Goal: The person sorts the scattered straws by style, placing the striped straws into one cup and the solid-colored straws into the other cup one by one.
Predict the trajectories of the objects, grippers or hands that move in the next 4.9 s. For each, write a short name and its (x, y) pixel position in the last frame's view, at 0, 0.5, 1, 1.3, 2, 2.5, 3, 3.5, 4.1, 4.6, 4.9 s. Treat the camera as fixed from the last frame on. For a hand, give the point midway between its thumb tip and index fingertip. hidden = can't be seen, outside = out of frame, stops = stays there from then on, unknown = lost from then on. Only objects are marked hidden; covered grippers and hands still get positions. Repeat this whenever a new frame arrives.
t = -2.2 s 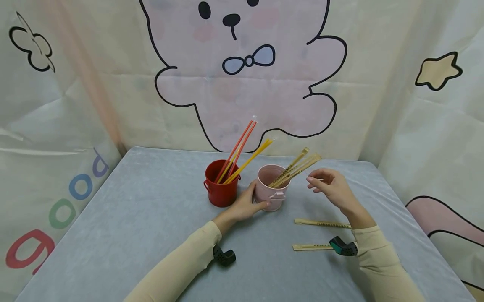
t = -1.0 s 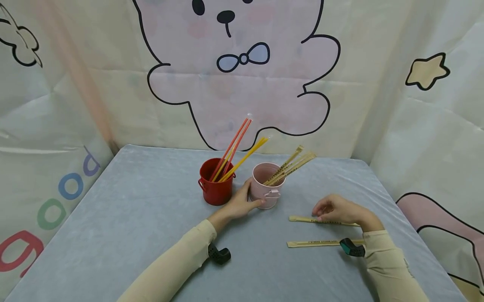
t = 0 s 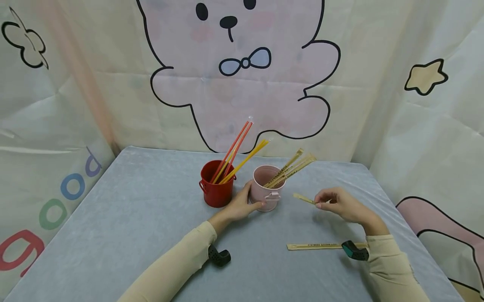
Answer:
straw in tan printed paper wrapper: (323, 206) (324, 191) (336, 178) (338, 162) (312, 164) (296, 175) (286, 180) stops
right hand: (320, 207) (327, 186) (346, 173) (349, 157) (317, 162) (300, 176) (298, 179) (294, 187) (315, 223) (318, 250) (318, 250)

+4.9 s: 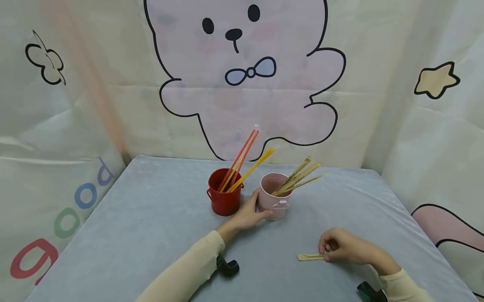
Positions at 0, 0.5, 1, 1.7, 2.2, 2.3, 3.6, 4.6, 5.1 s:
straw in tan printed paper wrapper: (334, 256) (337, 239) (328, 202) (324, 178) (344, 165) (345, 165) (314, 172) (297, 181) (296, 183)
right hand: (328, 259) (327, 237) (320, 195) (329, 168) (354, 158) (354, 158) (320, 166) (304, 179) (302, 182)

